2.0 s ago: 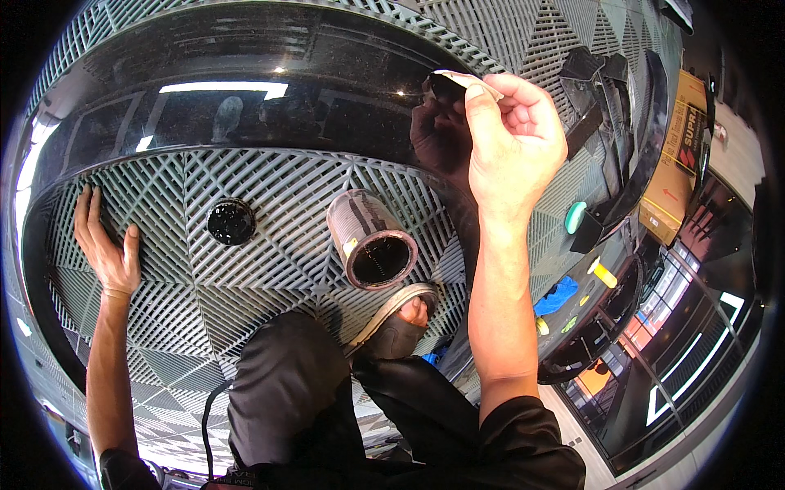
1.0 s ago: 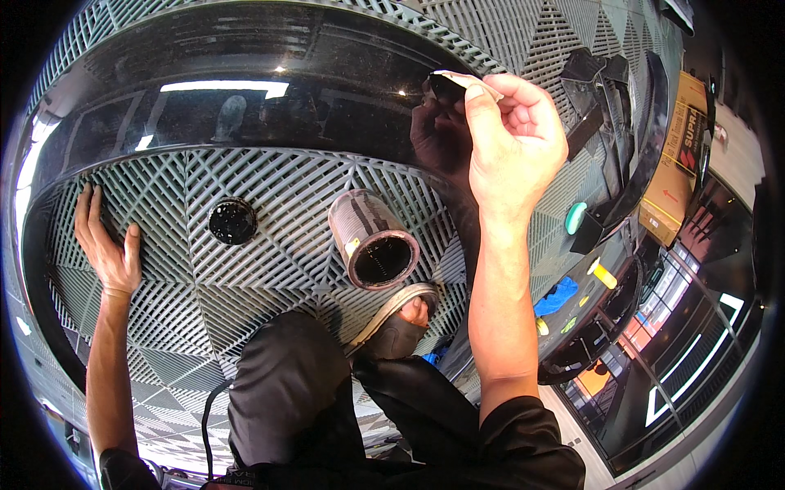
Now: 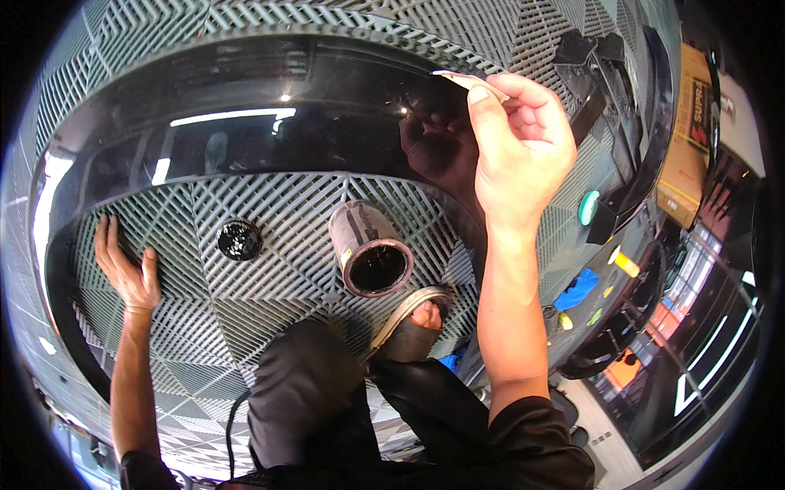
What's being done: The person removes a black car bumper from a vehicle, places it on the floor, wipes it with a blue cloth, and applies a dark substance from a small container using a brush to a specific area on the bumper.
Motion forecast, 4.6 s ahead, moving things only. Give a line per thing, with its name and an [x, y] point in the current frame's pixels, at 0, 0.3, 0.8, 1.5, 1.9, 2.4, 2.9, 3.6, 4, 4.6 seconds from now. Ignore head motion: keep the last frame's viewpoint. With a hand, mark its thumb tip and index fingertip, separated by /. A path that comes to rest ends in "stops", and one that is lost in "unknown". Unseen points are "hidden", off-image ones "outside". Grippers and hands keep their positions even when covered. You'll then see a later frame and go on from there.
thin pale paint applicator stick: [470, 82] [518, 100] [446, 80] [433, 94] [430, 88] [429, 88] [428, 87] [430, 91] [439, 84] [446, 90]
left hand: [150, 248]/[112, 218] [150, 252]/[110, 222] [147, 259]/[107, 234] [150, 267]/[112, 245] [148, 262]/[109, 239] stops
right hand: [473, 90]/[490, 78] [525, 112]/[539, 99] [457, 89]/[470, 75] [447, 104]/[459, 84] [441, 97]/[456, 81] [440, 98]/[456, 82] [440, 96]/[454, 83] [440, 98]/[455, 85] [449, 97]/[464, 81] [455, 100]/[471, 87]

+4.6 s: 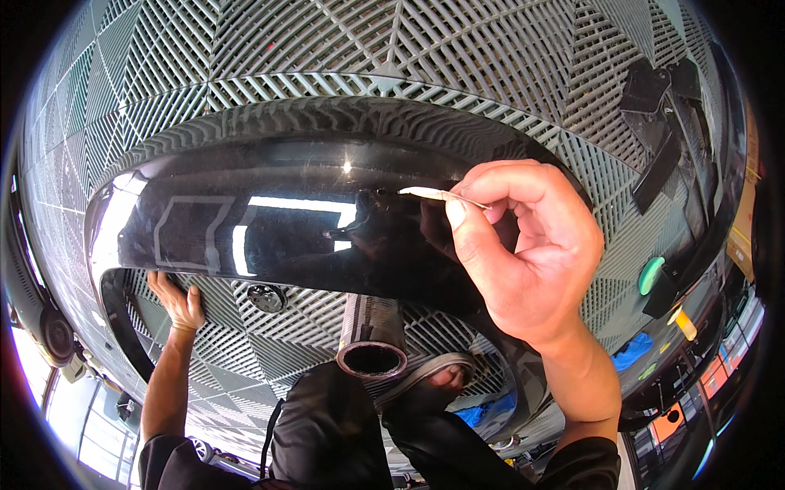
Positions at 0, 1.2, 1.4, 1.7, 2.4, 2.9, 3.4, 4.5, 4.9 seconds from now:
thin pale paint applicator stick: [443, 196] [430, 194] [430, 194] [431, 194] [446, 186] [476, 276] [399, 383] stops
left hand: [193, 288]/[161, 262] [195, 286]/[160, 259] [195, 287]/[160, 258] [195, 286]/[160, 258] [195, 287]/[160, 258] [197, 281]/[163, 251] [200, 274]/[165, 246] unknown
right hand: [458, 204]/[473, 194] [446, 202]/[459, 194] [446, 202]/[458, 194] [446, 202]/[458, 194] [457, 202]/[475, 182] [487, 300]/[506, 271] [417, 393]/[417, 390] [416, 386]/[422, 388] [413, 383]/[422, 390]

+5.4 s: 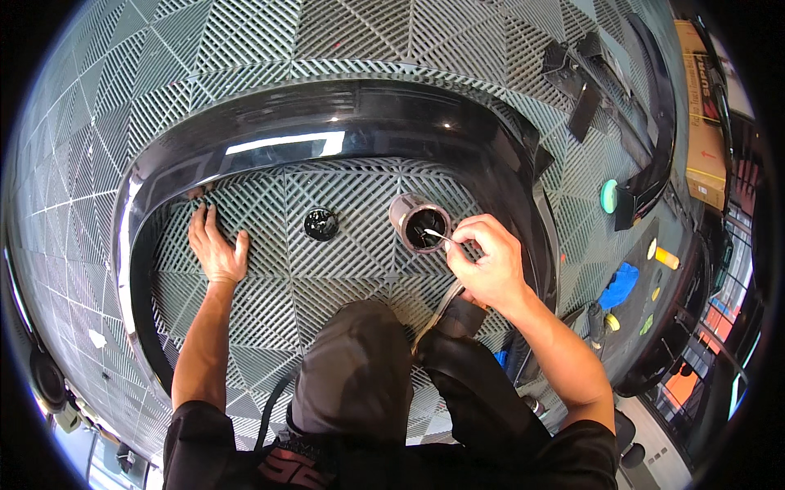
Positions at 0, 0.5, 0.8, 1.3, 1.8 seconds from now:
thin pale paint applicator stick: [443, 238] [436, 229] [427, 228] stops
right hand: [454, 247]/[462, 242] [444, 239]/[451, 235] [434, 235]/[439, 230] stops

